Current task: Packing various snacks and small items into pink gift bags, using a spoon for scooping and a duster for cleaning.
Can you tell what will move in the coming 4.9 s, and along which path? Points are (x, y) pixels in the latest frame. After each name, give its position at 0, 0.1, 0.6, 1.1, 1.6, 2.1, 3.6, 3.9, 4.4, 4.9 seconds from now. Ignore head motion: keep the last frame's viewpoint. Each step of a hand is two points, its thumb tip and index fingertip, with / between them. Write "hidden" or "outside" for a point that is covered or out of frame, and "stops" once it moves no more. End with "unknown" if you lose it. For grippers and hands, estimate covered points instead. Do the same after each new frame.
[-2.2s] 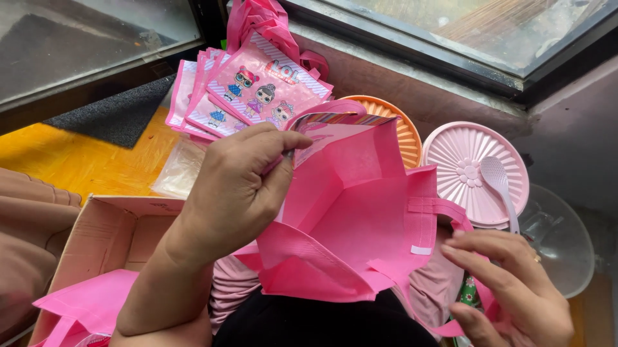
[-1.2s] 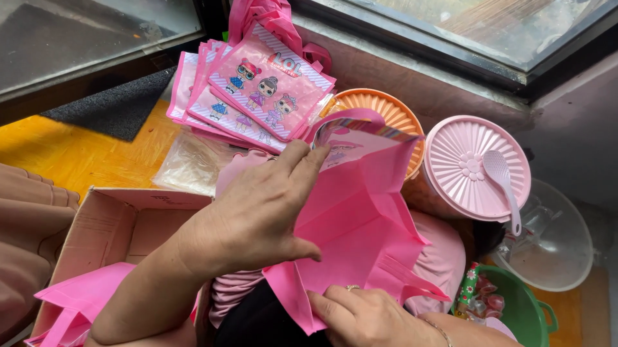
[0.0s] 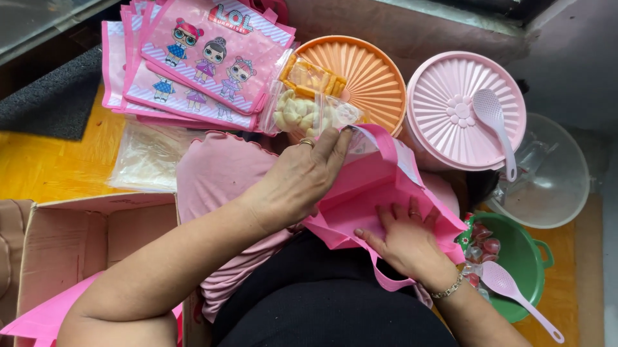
pink gift bag: (381, 198) (382, 199) (387, 208) (380, 208) (376, 204) (378, 198) (388, 207) (388, 207) (385, 205) (373, 210)
clear packet of colorful candy: (346, 117) (346, 117) (346, 117) (346, 117) (343, 115) (370, 81) (384, 169) (381, 174) hidden hidden
left hand: (306, 219)/(346, 132) (308, 225)/(343, 135) (340, 255)/(338, 142) (308, 267)/(350, 161) (310, 264)/(348, 166) (321, 274)/(346, 160) (337, 264)/(361, 154) (338, 256)/(362, 156) (344, 278)/(366, 168) (337, 269)/(365, 172)
right hand: (357, 231)/(380, 208) (365, 228)/(386, 199) (375, 309)/(365, 283) (389, 113)/(389, 98) (330, 126)/(334, 96) (385, 74)/(389, 73) (403, 166)/(398, 181) (397, 183)/(405, 184) (365, 86)/(367, 85) (314, 79)/(315, 52)

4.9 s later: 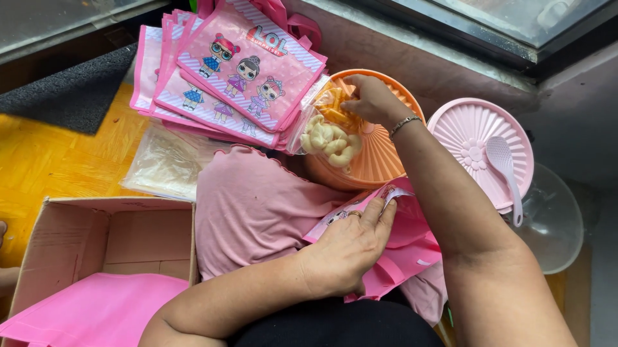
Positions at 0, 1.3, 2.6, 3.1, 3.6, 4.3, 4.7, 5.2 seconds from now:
pink gift bag: (396, 241) (407, 236) (403, 245) (410, 235) (399, 234) (413, 234) (412, 230) (414, 227)
packet of orange snacks: (335, 104) hidden hidden (381, 204) stops
packet of pale curly snacks: (328, 141) (328, 141) (445, 219) (386, 231) (392, 227) stops
left hand: (353, 296)/(392, 203) (364, 293)/(388, 186) (372, 289)/(389, 184) (368, 287)/(390, 187) (371, 284)/(390, 184) (365, 283)/(386, 179) stops
right hand: (343, 105)/(345, 80) (374, 215)/(379, 197) (448, 242)/(456, 182) (380, 263)/(389, 223) (395, 262)/(400, 248) (563, 282)/(559, 279) (574, 269)/(572, 267) (587, 240)/(583, 238)

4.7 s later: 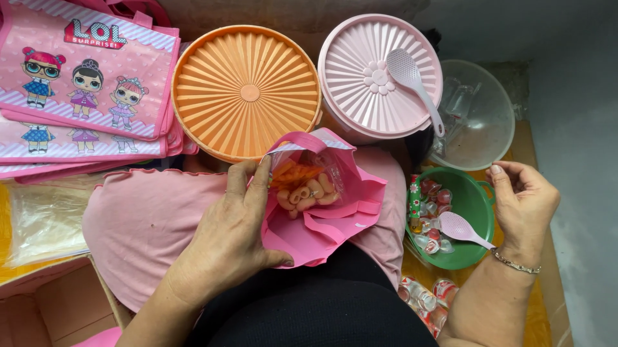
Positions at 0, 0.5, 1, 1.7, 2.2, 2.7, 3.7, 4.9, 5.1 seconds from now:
pink gift bag: (319, 198) (319, 194) (323, 193) (318, 197) (319, 203) (308, 210) (317, 219) (248, 48) (239, 49)
packet of orange snacks: (294, 173) (294, 173) (294, 173) (294, 173) (294, 173) (294, 173) (289, 190) (244, 48) (246, 46)
packet of pale curly snacks: (308, 194) (308, 194) (308, 194) (308, 194) (308, 194) (308, 194) (323, 213) (274, 61) (274, 64)
small clear sealed cup: hidden hidden (452, 112) (467, 176) (373, 201) (281, 224) hidden (230, 77) (231, 79)
left hand: (291, 269)/(266, 155) (292, 267)/(269, 153) (291, 268)/(271, 156) (292, 268)/(274, 156) (284, 255)/(269, 167) (262, 207)/(276, 198) (240, 218)/(269, 199) (210, 6)/outside outside
right hand: (496, 166)/(495, 164) (506, 129)/(503, 128) (431, 136)/(448, 129) (485, 188)/(483, 153) (273, 221)/(275, 214) (333, 197)/(345, 170) (368, 211)/(366, 217) (327, 75)/(298, 22) (303, 72)/(297, 66)

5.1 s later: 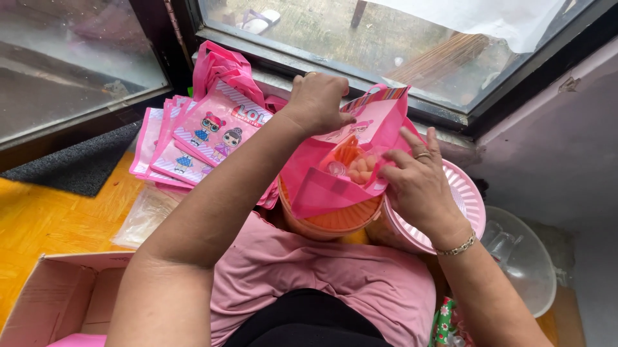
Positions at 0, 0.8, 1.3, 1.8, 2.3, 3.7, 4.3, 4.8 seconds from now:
pink gift bag: (346, 154) (348, 159) (350, 167) (355, 166) (355, 169) (356, 173) (348, 169) (342, 167)
left hand: (356, 118)/(343, 97) (352, 114)/(354, 118) (362, 132)/(359, 139) (367, 148)/(374, 147) (368, 149)/(374, 152) (359, 147)/(361, 151) (307, 173)/(287, 138) (307, 165)/(301, 152)
right hand: (384, 180)/(381, 176) (383, 194)/(386, 188) (374, 158)/(375, 156) (370, 152)/(376, 147) (373, 148)/(375, 147) (370, 148)/(372, 148) (371, 138)/(372, 140) (358, 143)/(364, 138)

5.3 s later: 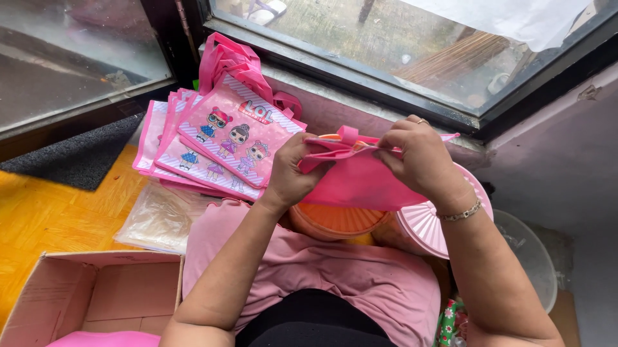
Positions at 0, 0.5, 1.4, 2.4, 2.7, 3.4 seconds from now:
left hand: (336, 161)/(334, 151) (343, 189)/(342, 189) (370, 155)/(365, 160) (377, 162)/(374, 165) (372, 158)/(366, 161) (369, 144)/(362, 127)
right hand: (377, 153)/(380, 150) (370, 164)/(374, 156) (390, 164)/(401, 160) (392, 161)/(397, 167) (385, 164)/(391, 166) (395, 183)/(397, 181)

